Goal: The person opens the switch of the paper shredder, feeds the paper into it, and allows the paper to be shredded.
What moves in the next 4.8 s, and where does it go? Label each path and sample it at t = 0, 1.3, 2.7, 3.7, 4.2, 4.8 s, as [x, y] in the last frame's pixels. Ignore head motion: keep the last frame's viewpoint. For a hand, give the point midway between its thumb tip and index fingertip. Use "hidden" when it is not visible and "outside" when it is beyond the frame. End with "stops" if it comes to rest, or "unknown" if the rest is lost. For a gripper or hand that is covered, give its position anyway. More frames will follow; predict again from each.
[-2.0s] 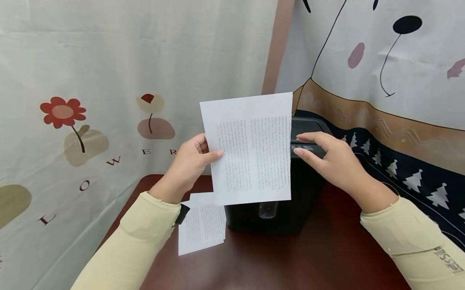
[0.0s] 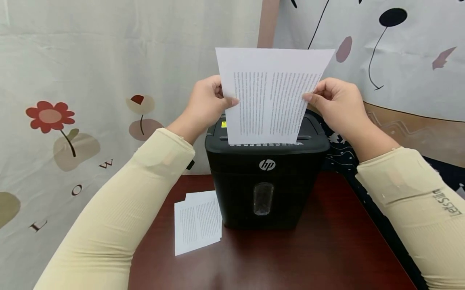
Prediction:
printed white paper sheet: [268, 98] [269, 108] [265, 120] [263, 129] [262, 134] hidden
left hand: [230, 97] [236, 103] [232, 114] [228, 125] [227, 130] [225, 132]
right hand: [301, 99] [295, 106] [290, 114] [289, 121] [287, 126] [286, 128]

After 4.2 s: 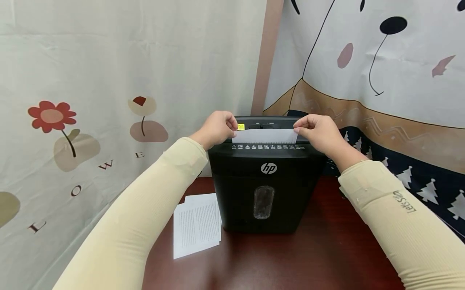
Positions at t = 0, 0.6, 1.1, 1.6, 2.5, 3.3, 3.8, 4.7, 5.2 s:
left hand: [229, 133] [228, 135] [227, 135] [212, 135] [185, 147] [168, 169] [164, 182] [162, 208] [164, 218]
right hand: [289, 129] [288, 131] [289, 136] [292, 143] [302, 152] [306, 160] stops

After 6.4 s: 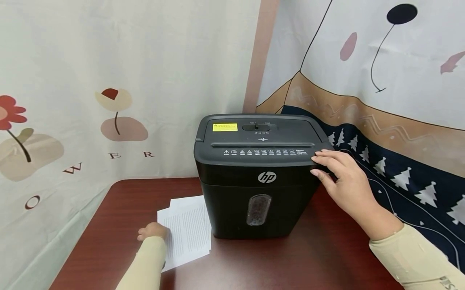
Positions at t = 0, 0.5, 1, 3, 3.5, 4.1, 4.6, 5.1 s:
printed white paper sheet: [184, 235] [184, 235] [186, 231] [183, 238] [180, 237] [172, 236] [161, 231] [155, 225]
left hand: [153, 235] [153, 232] [153, 231] [152, 240] [151, 238] [143, 233] [128, 229] [121, 222]

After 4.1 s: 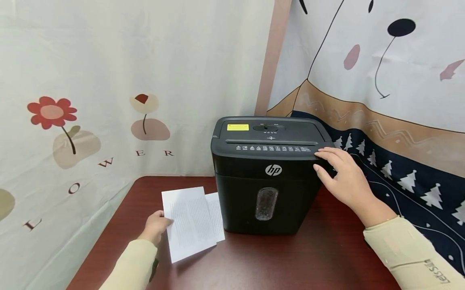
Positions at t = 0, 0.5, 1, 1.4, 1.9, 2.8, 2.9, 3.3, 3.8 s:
printed white paper sheet: [188, 223] [180, 217] [176, 209] [171, 198] [182, 183] [232, 160] [237, 158] [252, 149] [262, 137]
left hand: [163, 220] [151, 214] [147, 206] [140, 197] [148, 179] [197, 156] [202, 153] [215, 145] [224, 133]
right hand: [311, 161] [311, 161] [311, 158] [312, 157] [309, 153] [290, 146] [290, 146] [285, 139] [290, 136]

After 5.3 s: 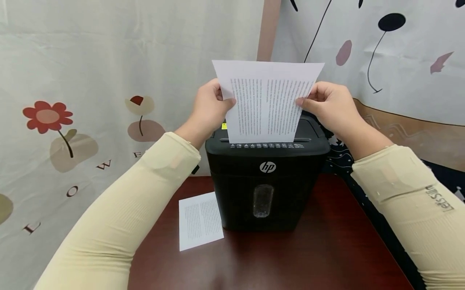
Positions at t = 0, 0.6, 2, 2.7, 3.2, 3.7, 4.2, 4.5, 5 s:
printed white paper sheet: [265, 105] [264, 107] [265, 111] [265, 116] [264, 124] [263, 128] [263, 133] [262, 136] hidden
left hand: [228, 94] [229, 95] [231, 105] [232, 111] [229, 117] [227, 121] [226, 127] stops
right hand: [291, 100] [288, 103] [286, 110] [288, 118] [289, 120] [290, 124] [287, 129] stops

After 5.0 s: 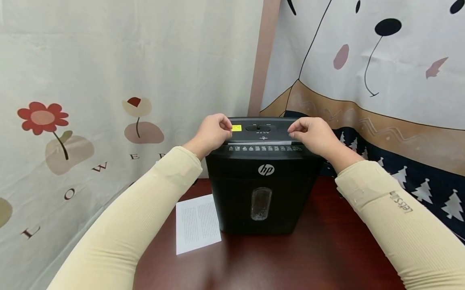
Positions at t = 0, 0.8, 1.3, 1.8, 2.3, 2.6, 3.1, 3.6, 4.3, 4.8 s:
left hand: [224, 133] [219, 135] [203, 141] [186, 151] [175, 165] [170, 171] [165, 182] [163, 195] [162, 213] [170, 221]
right hand: [284, 134] [286, 138] [291, 146] [295, 153] [297, 158] stops

